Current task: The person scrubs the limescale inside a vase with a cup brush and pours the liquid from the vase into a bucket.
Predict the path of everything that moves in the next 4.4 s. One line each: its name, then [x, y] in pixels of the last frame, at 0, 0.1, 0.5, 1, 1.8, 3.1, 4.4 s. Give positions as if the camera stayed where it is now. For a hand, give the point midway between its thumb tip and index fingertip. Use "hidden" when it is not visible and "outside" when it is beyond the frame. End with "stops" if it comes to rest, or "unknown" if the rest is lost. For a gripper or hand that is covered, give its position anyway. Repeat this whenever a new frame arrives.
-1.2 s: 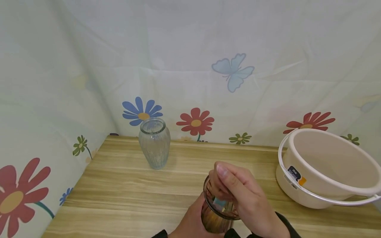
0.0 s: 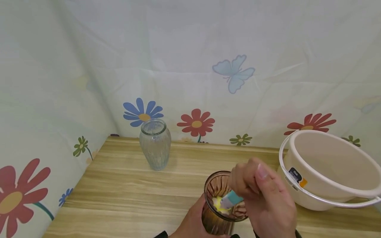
cup brush with yellow sponge and teal handle: [232, 199] [234, 199] [241, 201] [230, 196] [223, 198] [231, 198] [230, 196]
right hand: [258, 177] [266, 178] [285, 185] [256, 171] [219, 175] [244, 177] [235, 177]

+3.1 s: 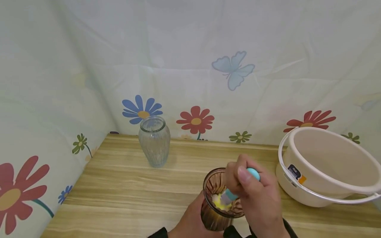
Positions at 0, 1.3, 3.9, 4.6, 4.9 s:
cup brush with yellow sponge and teal handle: [229, 195] [228, 193] [239, 197] [230, 194] [226, 195]
right hand: [243, 175] [234, 174] [268, 176] [232, 168] [223, 172]

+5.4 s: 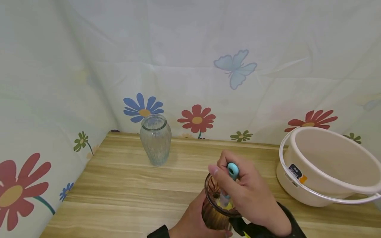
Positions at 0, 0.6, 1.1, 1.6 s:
cup brush with yellow sponge and teal handle: [225, 196] [226, 195] [231, 191] [235, 191]
right hand: [219, 173] [226, 170] [246, 164] [252, 162]

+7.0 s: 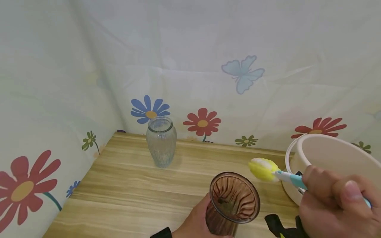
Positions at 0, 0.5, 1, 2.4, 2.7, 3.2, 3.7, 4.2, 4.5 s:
cup brush with yellow sponge and teal handle: [292, 178] [276, 170] [267, 164] [260, 161] [260, 161] [262, 163] [260, 169] [262, 175] [263, 181]
right hand: [339, 192] [302, 165] [286, 161] [278, 157] [275, 155] [273, 155] [266, 166] [269, 181] [270, 188]

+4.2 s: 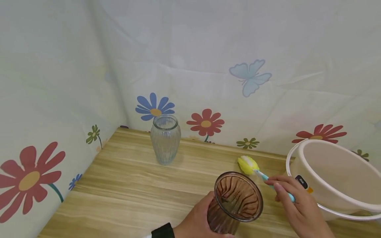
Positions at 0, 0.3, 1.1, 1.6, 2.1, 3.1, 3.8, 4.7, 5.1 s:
cup brush with yellow sponge and teal handle: [264, 177] [264, 182] [261, 190] [261, 193] stops
right hand: [271, 183] [271, 190] [271, 210] [269, 216] [267, 217] [268, 219] [249, 203] [220, 196] [221, 198]

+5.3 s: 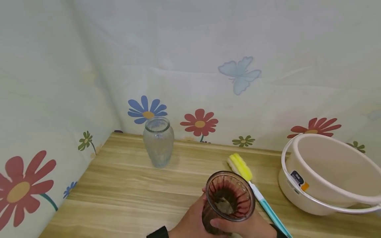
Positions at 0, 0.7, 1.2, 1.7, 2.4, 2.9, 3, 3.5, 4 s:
brown ribbed glass vase: [225, 206] [224, 205] [225, 206] [224, 206] [223, 203] [225, 193] [229, 187] [243, 169] [265, 160]
left hand: [226, 206] [225, 207] [224, 206] [223, 207] [219, 206] [219, 198] [219, 196] [216, 184] [228, 171]
right hand: [214, 198] [214, 196] [214, 196] [213, 198] [213, 196] [215, 180] [218, 175] [247, 145] [278, 138]

